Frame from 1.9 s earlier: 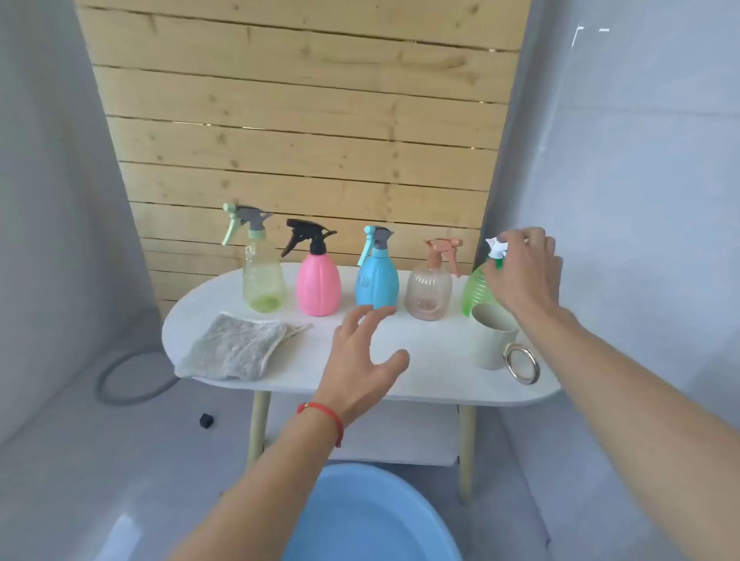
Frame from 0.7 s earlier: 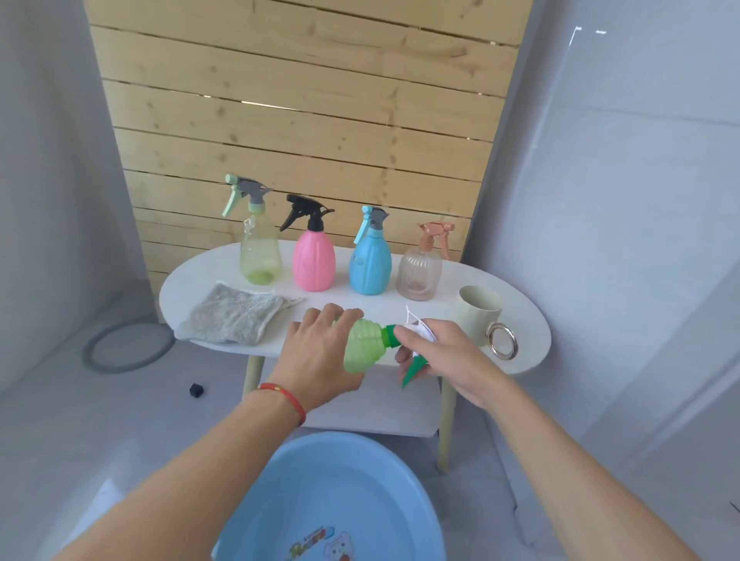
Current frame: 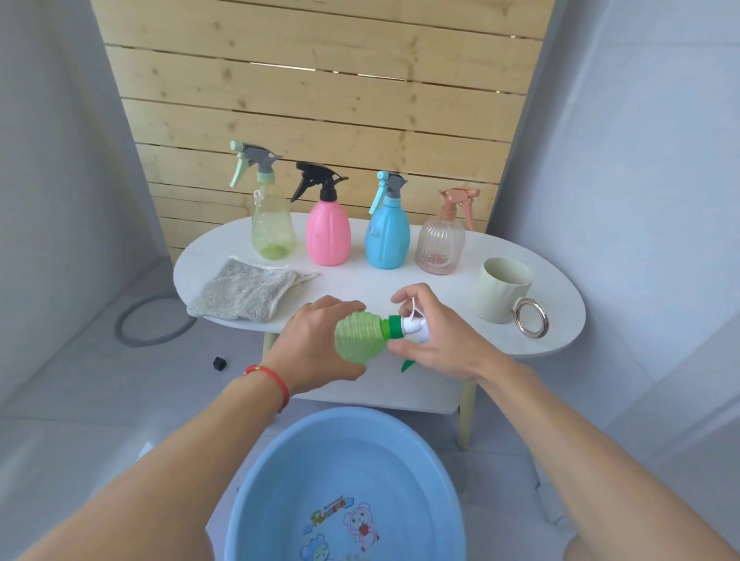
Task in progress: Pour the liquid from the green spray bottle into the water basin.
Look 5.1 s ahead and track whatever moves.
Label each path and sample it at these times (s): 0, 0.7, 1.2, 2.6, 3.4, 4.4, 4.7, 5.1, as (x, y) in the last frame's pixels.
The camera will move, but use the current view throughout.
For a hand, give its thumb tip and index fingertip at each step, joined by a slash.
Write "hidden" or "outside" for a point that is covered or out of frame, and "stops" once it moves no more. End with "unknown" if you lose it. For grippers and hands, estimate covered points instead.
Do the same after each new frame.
green ribbed spray bottle: (357, 338) (291, 350) (321, 369) (304, 500) (283, 472) (305, 459) (312, 464) (313, 466)
white and green spray head: (410, 331) (452, 308) (409, 310) (418, 311) stops
cream mug with metal ring handle: (502, 289) (502, 289) (502, 289) (406, 495) (368, 470) (378, 411) stops
left hand: (362, 370)/(364, 309) (317, 349)/(288, 317) (346, 371)/(326, 327) (323, 517)/(313, 452) (299, 499)/(292, 437) (312, 479)/(328, 412) (318, 482)/(333, 417) (319, 484)/(332, 418)
right hand: (385, 340)/(395, 310) (430, 296)/(440, 285) (411, 284)/(430, 277) (436, 532)/(415, 528) (398, 459)/(412, 485) (409, 395)/(444, 423) (410, 390)/(447, 418) (412, 395)/(442, 414)

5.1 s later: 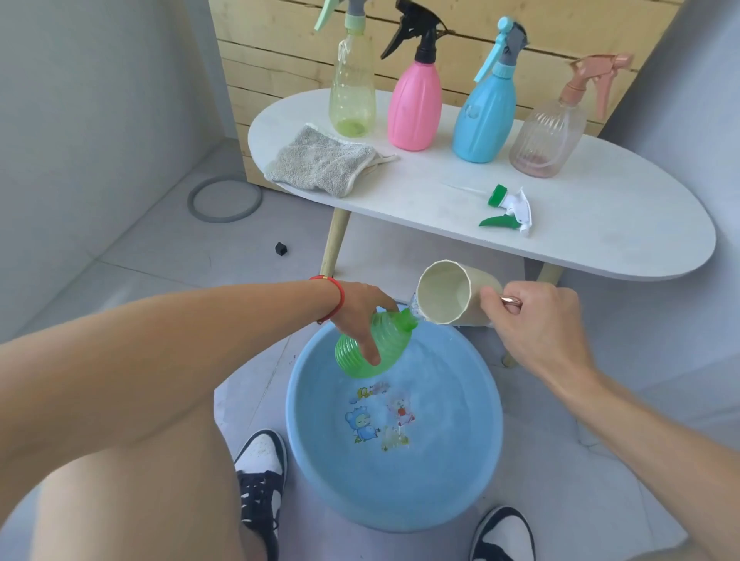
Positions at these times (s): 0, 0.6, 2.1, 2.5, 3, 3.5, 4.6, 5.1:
green ribbed spray bottle: (373, 344) (374, 349) (377, 356) (365, 345) (371, 337) (358, 342) (387, 351) (387, 355)
cream mug with metal ring handle: (458, 294) (462, 293) (460, 282) (449, 332) (416, 404) (432, 379) (458, 311) (464, 311)
left hand: (380, 359)/(395, 306) (379, 367)/(393, 315) (389, 377)/(397, 320) (376, 366)/(381, 313) (382, 354)/(380, 301) (366, 362)/(373, 308) (395, 369)/(402, 309) (394, 375)/(403, 313)
right hand: (492, 292)/(528, 313) (490, 290)/(528, 321) (482, 290)/(504, 316) (475, 333)/(492, 362) (434, 432)/(425, 429) (464, 370)/(485, 399) (500, 310)/(538, 330) (502, 308)/(540, 326)

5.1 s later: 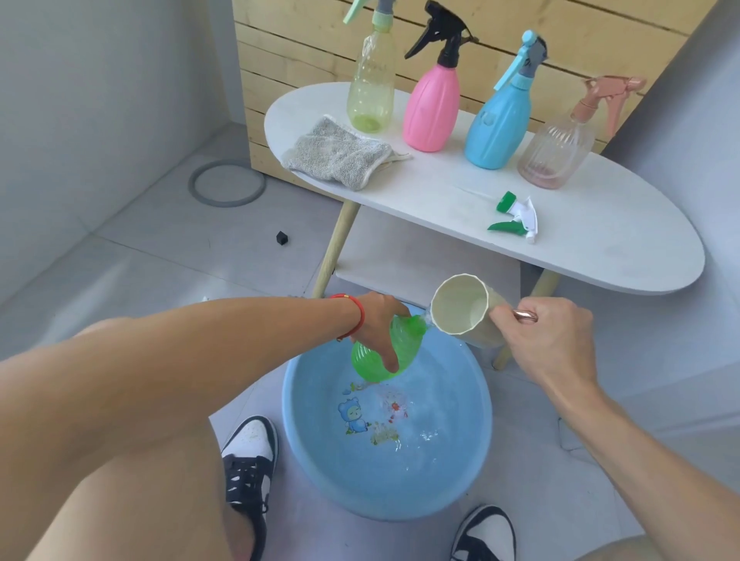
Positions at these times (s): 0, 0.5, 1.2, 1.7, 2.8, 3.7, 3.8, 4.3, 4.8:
green ribbed spray bottle: (388, 349) (388, 350) (386, 356) (386, 355) (385, 357) (373, 342) (372, 341) (374, 337) (386, 346)
cream mug with metal ring handle: (471, 310) (473, 309) (474, 309) (473, 308) (459, 297) (414, 395) (415, 390) (458, 318) (456, 307)
left hand: (396, 368)/(406, 310) (393, 374)/(404, 314) (391, 380)/(403, 321) (392, 376)/(405, 319) (391, 376)/(405, 319) (384, 361)/(387, 304) (383, 363)/(385, 303) (386, 355)/(387, 302) (397, 364)/(404, 307)
right hand: (506, 310)/(543, 330) (507, 311)/(542, 331) (505, 312)/(531, 338) (506, 308)/(521, 341) (490, 306)/(497, 337) (426, 399)/(429, 415) (434, 391)/(437, 413) (498, 321)/(492, 343) (492, 316)/(508, 348)

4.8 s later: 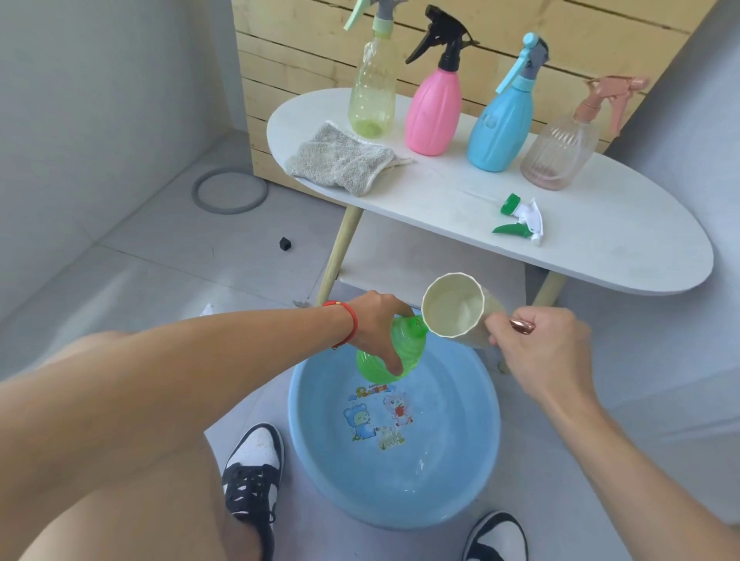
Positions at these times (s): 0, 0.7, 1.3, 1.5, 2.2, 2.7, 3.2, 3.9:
green ribbed spray bottle: (392, 350) (393, 356) (393, 358) (394, 359) (394, 359) (382, 352) (384, 342) (443, 292)
cream mug with metal ring handle: (462, 310) (466, 308) (470, 308) (470, 309) (470, 309) (469, 326) (468, 333) (613, 229)
left hand: (403, 369)/(409, 311) (405, 374)/(412, 314) (404, 377)/(411, 317) (403, 378)/(411, 317) (406, 378)/(413, 320) (393, 370)/(400, 309) (400, 363)/(396, 299) (455, 311)/(454, 274)
right hand: (499, 319)/(517, 351) (498, 316)/(525, 348) (503, 315)/(518, 346) (504, 315)/(518, 346) (500, 317)/(516, 348) (489, 334)/(505, 364) (491, 357)/(498, 367) (675, 237)/(671, 267)

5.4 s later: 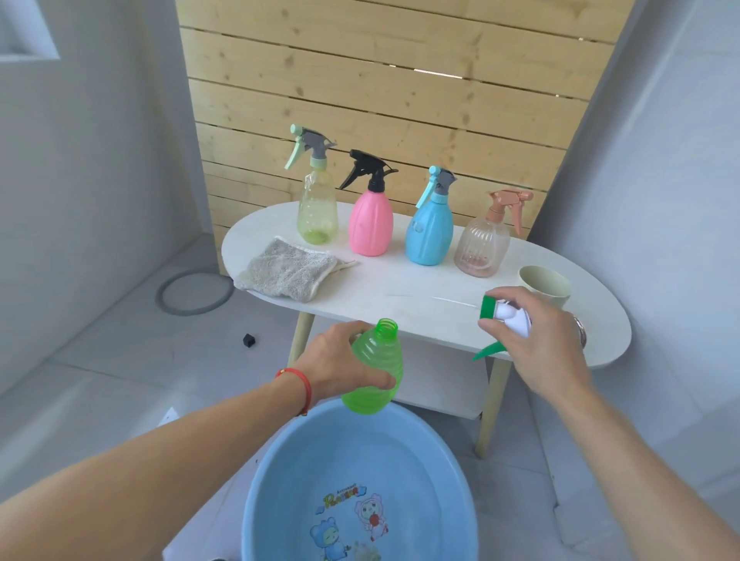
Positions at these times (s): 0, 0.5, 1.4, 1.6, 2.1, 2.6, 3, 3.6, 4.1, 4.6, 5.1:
green ribbed spray bottle: (373, 370) (365, 376) (388, 396) (386, 400) (374, 395) (377, 391) (379, 396) (390, 382) (479, 309) (565, 233) (555, 258)
white and green spray head: (506, 320) (522, 331) (433, 363) (425, 364) (415, 365) (414, 363) (416, 369) (425, 319) (508, 218) (595, 175) (576, 217)
left hand: (393, 382)/(382, 338) (384, 385)/(373, 340) (405, 414)/(407, 360) (402, 420)/(403, 367) (391, 417)/(392, 358) (389, 417)/(393, 357) (391, 422)/(396, 360) (404, 398)/(397, 338) (464, 290)/(457, 268) (414, 266)/(420, 257) (406, 273)/(412, 264)
right hand: (483, 322)/(488, 300) (506, 337)/(506, 313) (421, 380)/(418, 360) (419, 385)/(408, 369) (390, 376)/(408, 357) (382, 372)/(403, 354) (390, 382)/(424, 369) (449, 326)/(438, 330) (464, 319)/(495, 267) (545, 230)/(583, 210) (535, 264)/(571, 244)

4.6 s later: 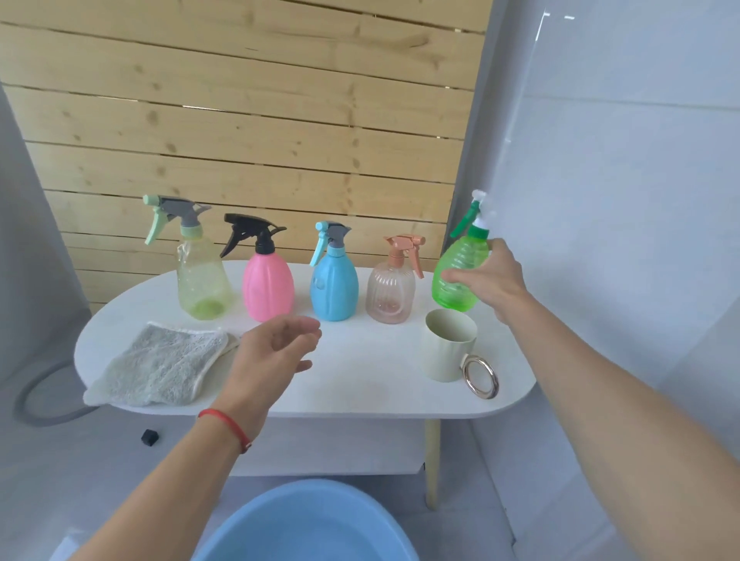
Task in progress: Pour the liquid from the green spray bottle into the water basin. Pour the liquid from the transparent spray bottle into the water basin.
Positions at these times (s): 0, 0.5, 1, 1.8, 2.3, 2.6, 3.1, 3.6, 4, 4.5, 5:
green ribbed spray bottle: (461, 273) (460, 291) stops
white and green spray head: (476, 214) (472, 250) stops
transparent ribbed spray bottle: (391, 293) (391, 293) (391, 293) (354, 320) (313, 421) (286, 422) (281, 419) (241, 417) (198, 405) (214, 414) (249, 432)
copper-pink spray head: (406, 248) (406, 248) (406, 248) (398, 254) (364, 403) (332, 419) (324, 418) (365, 401) (388, 383) (349, 388) (360, 388)
left hand: (311, 337)/(317, 326) (307, 345)/(312, 332) (332, 354)/(333, 330) (355, 378)/(302, 313) (300, 484)/(304, 381) (267, 491)/(280, 387) (256, 478)/(272, 377) (203, 484)/(230, 385) (174, 468)/(178, 375) (190, 470)/(195, 376) (242, 491)/(238, 390)
right hand: (443, 272)/(474, 246) (444, 301)/(474, 275) (479, 238)/(478, 239) (412, 247)/(416, 243) (328, 398)/(355, 416) (312, 438)/(324, 409) (300, 423)/(312, 378) (345, 370)/(348, 372) (371, 359)/(374, 360) (356, 387)/(344, 369) (470, 343)/(493, 350)

